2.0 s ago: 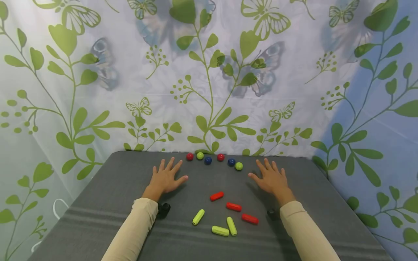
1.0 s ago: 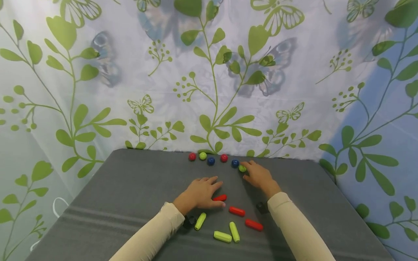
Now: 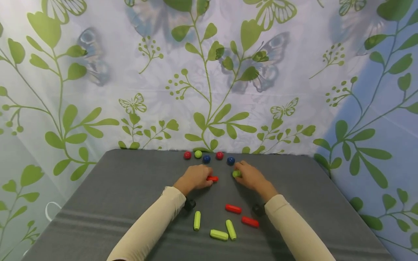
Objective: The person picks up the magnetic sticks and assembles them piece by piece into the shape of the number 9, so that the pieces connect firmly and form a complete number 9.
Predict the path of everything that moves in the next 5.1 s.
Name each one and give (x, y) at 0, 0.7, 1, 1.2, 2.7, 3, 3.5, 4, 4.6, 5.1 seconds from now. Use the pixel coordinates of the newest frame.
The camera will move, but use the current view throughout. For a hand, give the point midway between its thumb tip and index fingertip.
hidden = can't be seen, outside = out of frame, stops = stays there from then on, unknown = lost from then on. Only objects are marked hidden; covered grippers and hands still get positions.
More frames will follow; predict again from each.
green magnetic ball: (236, 174) (227, 176) stops
blue magnetic ball: (206, 159) (206, 159) (206, 159) (206, 159) (205, 166) (204, 170) (207, 175) stops
left hand: (213, 181) (217, 178) (218, 178) (217, 180) (209, 167) (208, 172) (210, 176) stops
right hand: (238, 176) (229, 178) (228, 178) stops

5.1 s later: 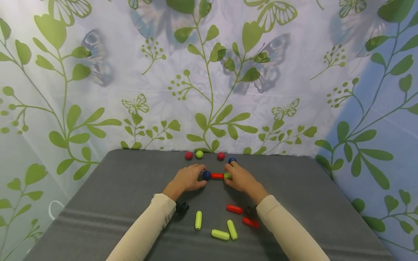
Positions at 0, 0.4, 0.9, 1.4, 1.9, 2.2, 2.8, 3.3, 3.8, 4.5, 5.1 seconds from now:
lime green magnetic stick: (198, 220) (198, 220) (199, 220) (199, 214) (206, 193) (207, 190) (207, 186) (207, 186) stops
left hand: (209, 177) (205, 200) (204, 216) (203, 212) (208, 191) (210, 188) (209, 183) (209, 182) (209, 182) (209, 182) (196, 164)
right hand: (228, 177) (221, 175) (218, 176) (220, 177) (220, 177) (220, 177) (220, 177) (220, 178) (220, 178) (212, 174) (211, 175)

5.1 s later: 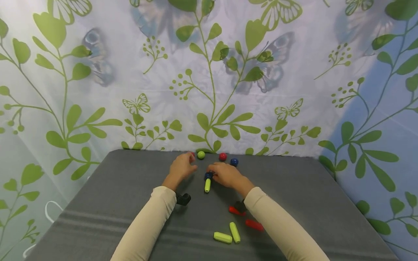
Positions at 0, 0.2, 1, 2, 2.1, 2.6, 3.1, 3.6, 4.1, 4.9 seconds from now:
red magnetic ball: (191, 155) (190, 155) (190, 163) (204, 195) (205, 195) (207, 195) stops
left hand: (198, 165) (192, 157) (195, 163) (210, 198) (211, 198) (214, 198) stops
right hand: (213, 176) (213, 176) (212, 176) (212, 177) (212, 177) (212, 177) (212, 178) (223, 186) (235, 214) (242, 215)

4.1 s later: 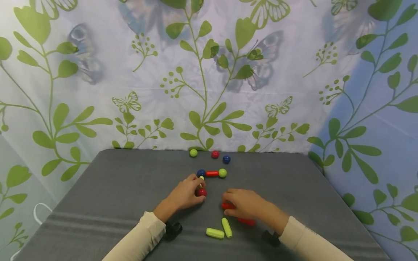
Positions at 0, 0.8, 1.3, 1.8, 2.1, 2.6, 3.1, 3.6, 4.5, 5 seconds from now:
red magnetic stick: (229, 207) (232, 207) (232, 206) (217, 191) (214, 191) (211, 192) (212, 192) stops
left hand: (208, 194) (207, 194) (207, 195) (207, 195) (208, 194) (208, 194) (208, 195) (208, 195) (217, 176) (220, 176)
right hand: (227, 210) (234, 211) (233, 209) (220, 194) (216, 194) (215, 195) (216, 196) (218, 196) (244, 223) (248, 223)

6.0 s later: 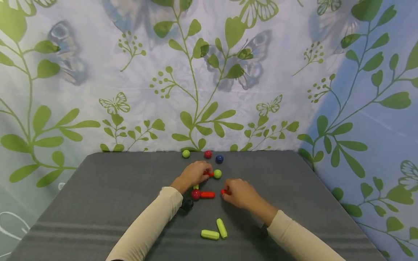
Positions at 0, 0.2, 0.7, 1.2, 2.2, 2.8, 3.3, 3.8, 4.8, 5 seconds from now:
red magnetic stick: (225, 192) (221, 184) (219, 180) stops
blue magnetic ball: (219, 159) (219, 159) (219, 159) (219, 159) (219, 159) (220, 161) (225, 164) (230, 183) (219, 194) (219, 194)
left hand: (212, 176) (212, 176) (212, 176) (212, 176) (214, 181) (214, 196) stops
right hand: (229, 195) (225, 188) (224, 185) (221, 181) (223, 163) (221, 161) (226, 165) (230, 185) (220, 197) (219, 197)

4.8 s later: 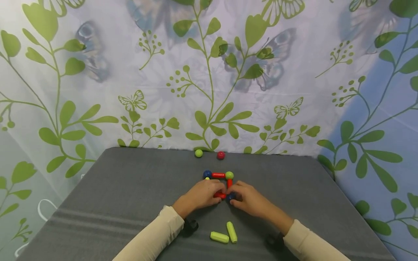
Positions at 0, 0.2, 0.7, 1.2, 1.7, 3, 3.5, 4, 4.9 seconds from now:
right hand: (231, 200) (231, 200) (232, 197) (231, 188) (232, 189) (233, 188) (234, 195) (237, 230) (233, 237)

